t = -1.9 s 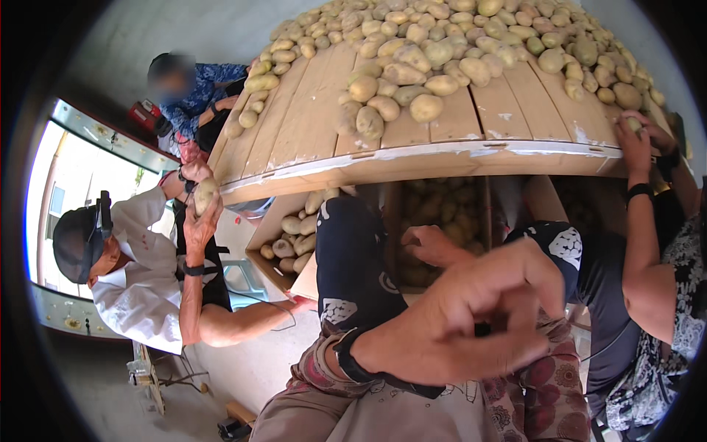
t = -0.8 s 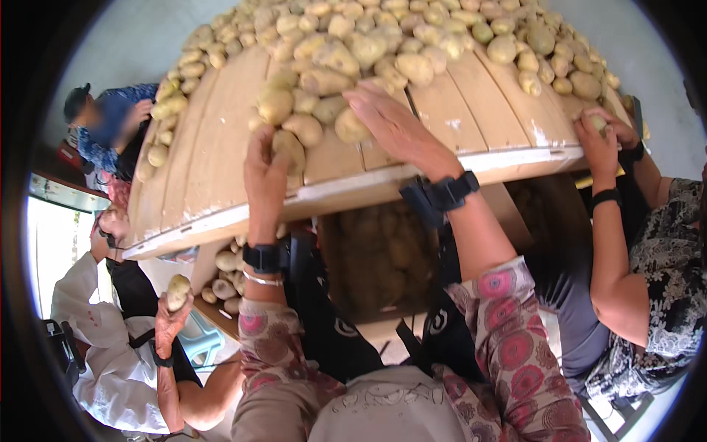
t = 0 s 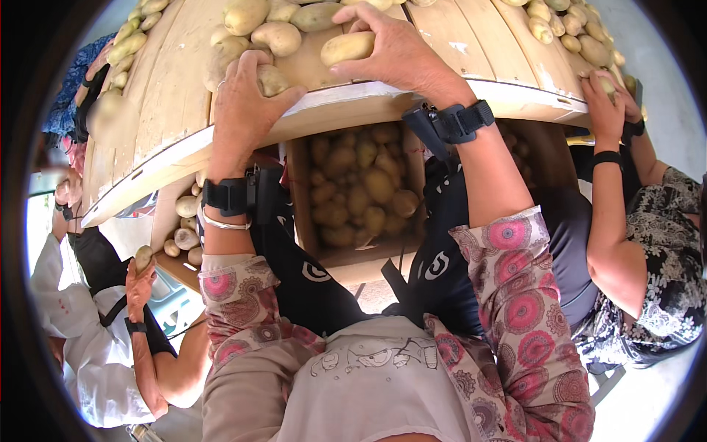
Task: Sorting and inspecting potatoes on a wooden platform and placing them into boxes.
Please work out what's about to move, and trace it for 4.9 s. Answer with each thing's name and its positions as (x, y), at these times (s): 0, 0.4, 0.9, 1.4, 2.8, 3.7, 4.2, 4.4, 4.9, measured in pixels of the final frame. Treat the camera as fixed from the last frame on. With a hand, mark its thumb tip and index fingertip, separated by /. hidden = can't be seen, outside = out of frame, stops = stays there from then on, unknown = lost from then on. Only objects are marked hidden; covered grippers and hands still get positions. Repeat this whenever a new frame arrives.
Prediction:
dark-spotted oval potato: (272, 80) (275, 78) (255, 131) hidden hidden hidden hidden hidden hidden
smooth yellow potato: (348, 48) (367, 48) (382, 51) (442, 68) hidden hidden hidden hidden hidden
long tan potato: (223, 61) (223, 61) (223, 61) (223, 61) (223, 61) (223, 61) (234, 63) (268, 77) (230, 96)
left hand: (299, 87)/(273, 62) (297, 91)/(278, 57) (281, 131)/(266, 104) (301, 191)/(297, 179) (229, 138)/(219, 161) (224, 85)/(182, 77) (246, 69)/(225, 61) (265, 84)/(263, 71) (195, 92)/(236, 85)
right hand: (336, 57)/(352, 28) (357, 62)/(365, 30) (362, 61)/(367, 35) (427, 35)/(421, 39) (428, 43)/(444, 66) (389, 67)/(390, 69) (389, 69)/(392, 70) (391, 70)/(390, 70) (390, 63)/(393, 65)

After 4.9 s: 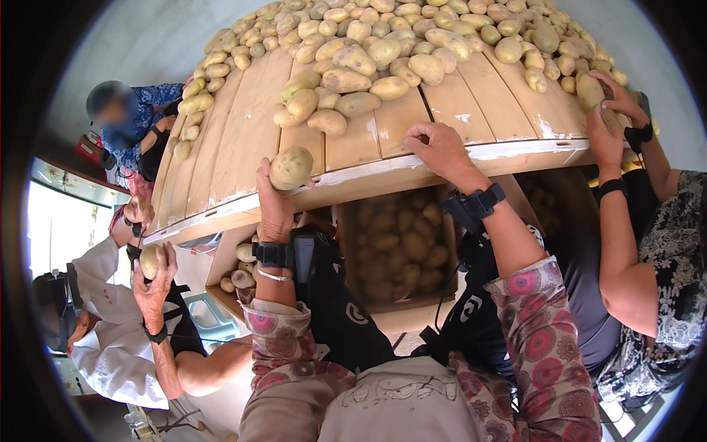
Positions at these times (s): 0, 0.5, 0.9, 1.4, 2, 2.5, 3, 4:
long tan potato: (291, 167) (265, 165) (356, 229) (417, 286) hidden hidden hidden hidden
pinkish kidney-shaped potato: (327, 122) (327, 122) (327, 122) (327, 122) (327, 122) (327, 122) (323, 128) (340, 129)
large rough brown potato: (346, 81) (346, 81) (346, 81) (346, 81) (346, 81) (346, 81) (347, 99) (346, 96)
left hand: (264, 160)/(294, 159) (236, 166)/(261, 149) (335, 219)/(346, 211) (356, 211)/(357, 190) (296, 142)/(292, 135) (313, 134)/(285, 123) (349, 140)/(298, 108) (355, 145)/(319, 106)
right hand: (407, 141)/(412, 142) (408, 131)/(415, 133) (413, 129)/(418, 130) (415, 130)/(420, 132) (420, 144)/(420, 144) (340, 57)/(353, 44) (325, 90)/(340, 63) (388, 67)/(389, 38)

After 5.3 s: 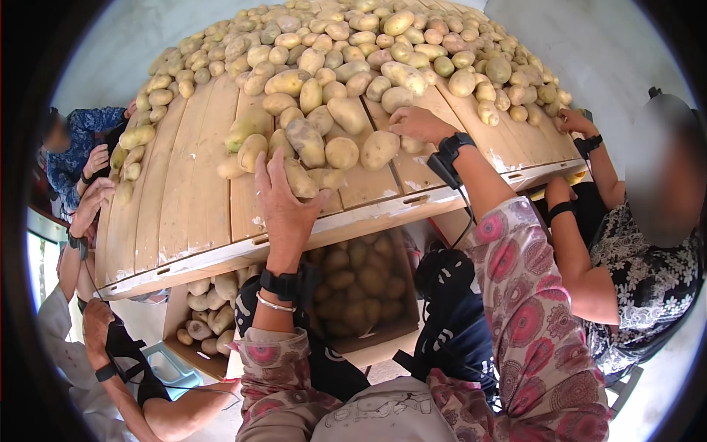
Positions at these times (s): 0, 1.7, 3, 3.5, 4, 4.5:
plump pale potato: (412, 140) (399, 186) (419, 200) (406, 231) (392, 221) (321, 254)
pinkish kidney-shaped potato: (299, 179) (264, 198) (257, 207) stops
left hand: (322, 191)/(280, 147) (282, 193)/(248, 184) (228, 248)/(217, 237) (263, 279)/(254, 269) (311, 264)/(316, 242) (330, 267)/(355, 248)
right hand: (388, 127)/(391, 120) (386, 198)/(400, 160) (426, 172)/(414, 170) (414, 200)/(401, 199) (407, 195)/(394, 191) (347, 226)/(331, 224)

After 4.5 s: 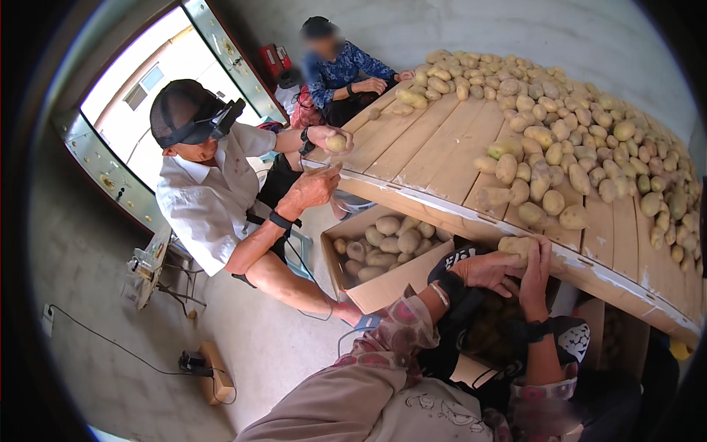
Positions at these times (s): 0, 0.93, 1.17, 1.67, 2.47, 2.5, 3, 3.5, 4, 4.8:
plump pale potato: (517, 250) (515, 269) (511, 269) (519, 277) (507, 269) (508, 269) (502, 282) hidden hidden hidden
left hand: (518, 259)/(534, 267) (519, 257)/(529, 266) (513, 247)/(523, 268) (521, 252)/(529, 263) (500, 254)/(511, 251) (498, 252)/(509, 249) (471, 229)/(485, 225) (457, 226)/(475, 221) (456, 227)/(472, 221) (471, 235)/(488, 230)
right hand: (542, 244)/(533, 238) (536, 243)/(525, 251) (531, 243)/(523, 251) (536, 253)/(522, 248) (509, 266)/(505, 251) (509, 266)/(506, 251) (501, 283)/(506, 278) (512, 264)/(512, 267) (575, 224)/(582, 215) (581, 227)/(592, 216)

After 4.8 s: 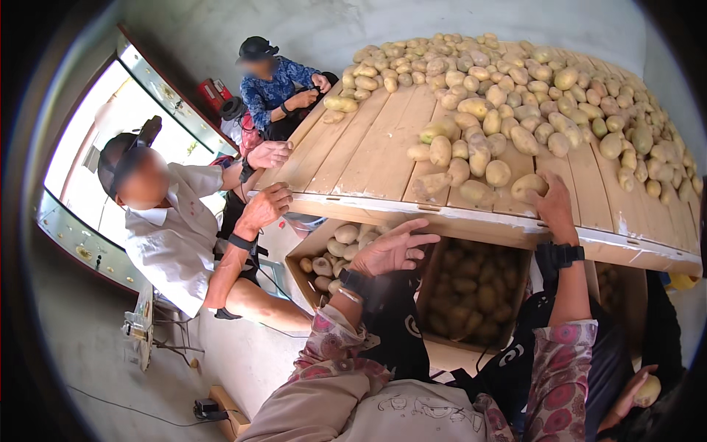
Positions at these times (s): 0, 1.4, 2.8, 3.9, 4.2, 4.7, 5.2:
oblong yellow potato: (529, 187) (450, 252) (475, 230) (449, 238) (445, 240) (449, 234) (457, 239)
left hand: (407, 234)/(428, 222) (451, 252)/(470, 241) (447, 232)/(467, 227) (442, 250)/(444, 219) (434, 233)/(447, 234) (431, 230)/(449, 230) (442, 245)/(455, 237)
right hand: (534, 190)/(543, 176) (443, 261)/(442, 234) (465, 242)/(477, 211) (468, 229)/(459, 244) (474, 225)/(459, 245) (462, 239)/(458, 238) (465, 243)/(460, 233)

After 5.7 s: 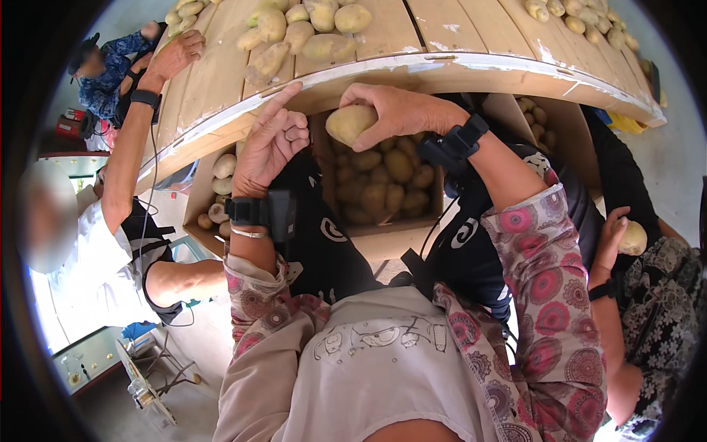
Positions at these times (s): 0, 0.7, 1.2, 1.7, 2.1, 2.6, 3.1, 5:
grey-green oblong potato: (329, 48) (329, 48) (329, 48) (295, 50) (336, 46) (341, 45) (362, 51) (351, 45)
left hand: (283, 111)/(299, 88) (278, 118)/(298, 89) (265, 128)/(259, 131) unknown
right hand: (356, 144)/(344, 108) (404, 54)/(405, 62) (382, 4)/(378, 4) (322, 63)/(317, 38) (348, 65)/(351, 39) (345, 64)/(350, 38) (355, 68)/(361, 42) (347, 64)/(358, 45)

